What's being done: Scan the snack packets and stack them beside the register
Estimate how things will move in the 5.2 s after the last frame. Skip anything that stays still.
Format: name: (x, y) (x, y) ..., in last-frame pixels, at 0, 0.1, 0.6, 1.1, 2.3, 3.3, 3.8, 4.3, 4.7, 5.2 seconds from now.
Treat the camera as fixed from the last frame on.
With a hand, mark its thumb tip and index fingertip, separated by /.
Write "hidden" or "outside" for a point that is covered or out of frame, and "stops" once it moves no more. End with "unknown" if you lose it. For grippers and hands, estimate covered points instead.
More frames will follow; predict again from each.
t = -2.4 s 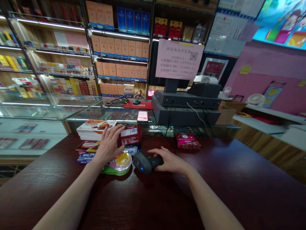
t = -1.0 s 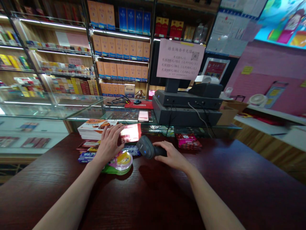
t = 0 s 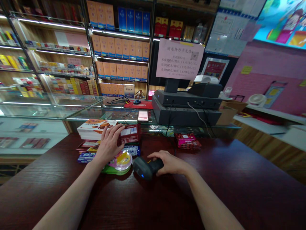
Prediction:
green and maroon chocolate packet: (128, 134) (128, 134) (129, 134) (137, 136) (142, 139) (146, 140) (145, 137) stops
left hand: (122, 141)/(125, 127) (122, 141)/(125, 127) (123, 141)/(126, 127) (129, 144)/(133, 129) (134, 143)/(129, 125) (128, 146)/(135, 132) (127, 146)/(133, 130) (128, 146)/(134, 131) (134, 149)/(135, 131) (133, 147)/(138, 132)
right hand: (157, 178)/(148, 158) (157, 178)/(148, 159) (154, 167)/(149, 155) (156, 143)/(156, 135) (152, 142)/(156, 146) (158, 142)/(156, 138) (160, 145)/(155, 134) (154, 149)/(155, 132) stops

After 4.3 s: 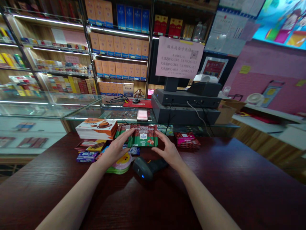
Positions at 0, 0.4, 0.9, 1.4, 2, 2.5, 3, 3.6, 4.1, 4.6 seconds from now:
green and maroon chocolate packet: (144, 136) (144, 136) (145, 135) (145, 135) (156, 132) (171, 132) (184, 132) (189, 132) (190, 134) (189, 136)
left hand: (127, 145)/(134, 130) (133, 148)/(135, 130) (133, 146)/(137, 131) (133, 145)/(141, 133) (145, 142)/(152, 132) (159, 140)/(169, 131) (172, 139)/(181, 131) (180, 141)/(186, 132) (182, 142)/(187, 134) (183, 143)/(185, 136)
right hand: (153, 148)/(155, 131) (154, 147)/(155, 131) (154, 146)/(155, 131) (155, 145)/(155, 131) (165, 142)/(165, 130) (180, 142)/(181, 131) (191, 142)/(192, 131) (197, 141)/(196, 131) (198, 142)/(195, 132) (197, 144)/(194, 134)

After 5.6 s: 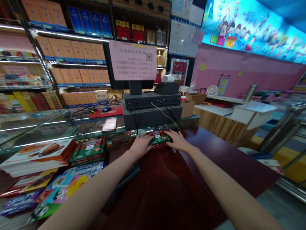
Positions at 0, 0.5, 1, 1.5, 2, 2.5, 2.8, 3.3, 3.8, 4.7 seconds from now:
left hand: (152, 147)/(154, 138) (139, 146)/(143, 139) (118, 147)/(123, 143) (99, 150)/(105, 145) (87, 154)/(91, 147) (79, 159)/(83, 149) (76, 160)/(80, 150) (74, 161)/(80, 151) (74, 162)/(83, 152) (75, 165)/(84, 153)
right hand: (167, 143)/(163, 132) (164, 143)/(160, 133) (148, 147)/(142, 138) (133, 151)/(127, 142) (119, 156)/(113, 145) (109, 159)/(103, 147) (105, 160)/(98, 148) (105, 161)/(98, 150) (108, 162)/(100, 152) (109, 162)/(103, 157)

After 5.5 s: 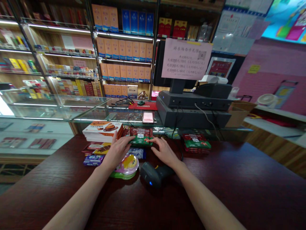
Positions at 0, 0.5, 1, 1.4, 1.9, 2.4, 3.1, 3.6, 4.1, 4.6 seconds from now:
green and maroon chocolate packet: (141, 137) (148, 134) (155, 135) (155, 139) (154, 144) (158, 141) (155, 145) (152, 147) (150, 148) (145, 145)
left hand: (129, 144)/(135, 138) (132, 146)/(139, 141) (135, 149)/(142, 146) (135, 149)/(142, 146) (136, 147)/(137, 145) (141, 151)/(142, 142) (141, 150)/(142, 133) (142, 152)/(145, 137) (139, 152)/(145, 136) (137, 151)/(141, 135)
right hand: (153, 148)/(148, 142) (159, 150)/(154, 143) (161, 147)/(157, 142) (161, 149)/(158, 145) (162, 145)/(162, 144) (164, 140)/(165, 142) (162, 139)/(163, 142) (160, 140)/(161, 144) (161, 139)/(162, 143) (163, 140)/(161, 137)

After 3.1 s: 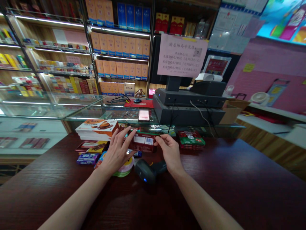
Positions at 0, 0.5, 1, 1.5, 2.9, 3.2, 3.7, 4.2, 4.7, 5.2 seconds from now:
black handheld barcode scanner: (149, 171) (149, 171) (149, 171) (149, 171) (148, 171) (147, 171) (152, 155) (152, 152) (149, 166) (148, 169)
green and maroon chocolate packet: (142, 141) (141, 143) (142, 144) (138, 141) (131, 136) stops
left hand: (135, 147)/(136, 131) (136, 150)/(139, 134) (134, 150)/(139, 133) (131, 148)/(135, 133) (125, 144)/(126, 128) stops
right hand: (156, 136)/(157, 139) (154, 137)/(155, 141) (155, 137)/(156, 141) (157, 137)/(156, 134) (159, 179)/(150, 159) (155, 177)/(148, 159) (157, 163)/(154, 150) (157, 161)/(156, 149) (156, 174)/(151, 156) (156, 178)/(150, 159)

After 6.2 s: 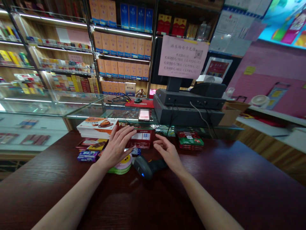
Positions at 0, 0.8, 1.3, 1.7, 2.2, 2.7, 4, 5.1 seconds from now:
green and maroon chocolate packet: (140, 139) (144, 141) (144, 139) (147, 137) (147, 137) (148, 136) (160, 131) (190, 131)
left hand: (132, 146)/(136, 131) (133, 146)/(138, 131) (134, 144)/(134, 133) (135, 145)/(135, 137) (135, 146)/(137, 133) (137, 149)/(138, 135) (147, 141)/(150, 131) (179, 140)/(180, 131)
right hand: (155, 145)/(155, 136) (153, 146)/(157, 149) (153, 146)/(157, 151) (155, 145)/(158, 147) (154, 150)/(156, 137) (155, 150)/(159, 134) (169, 144)/(172, 128) (198, 144)/(200, 131)

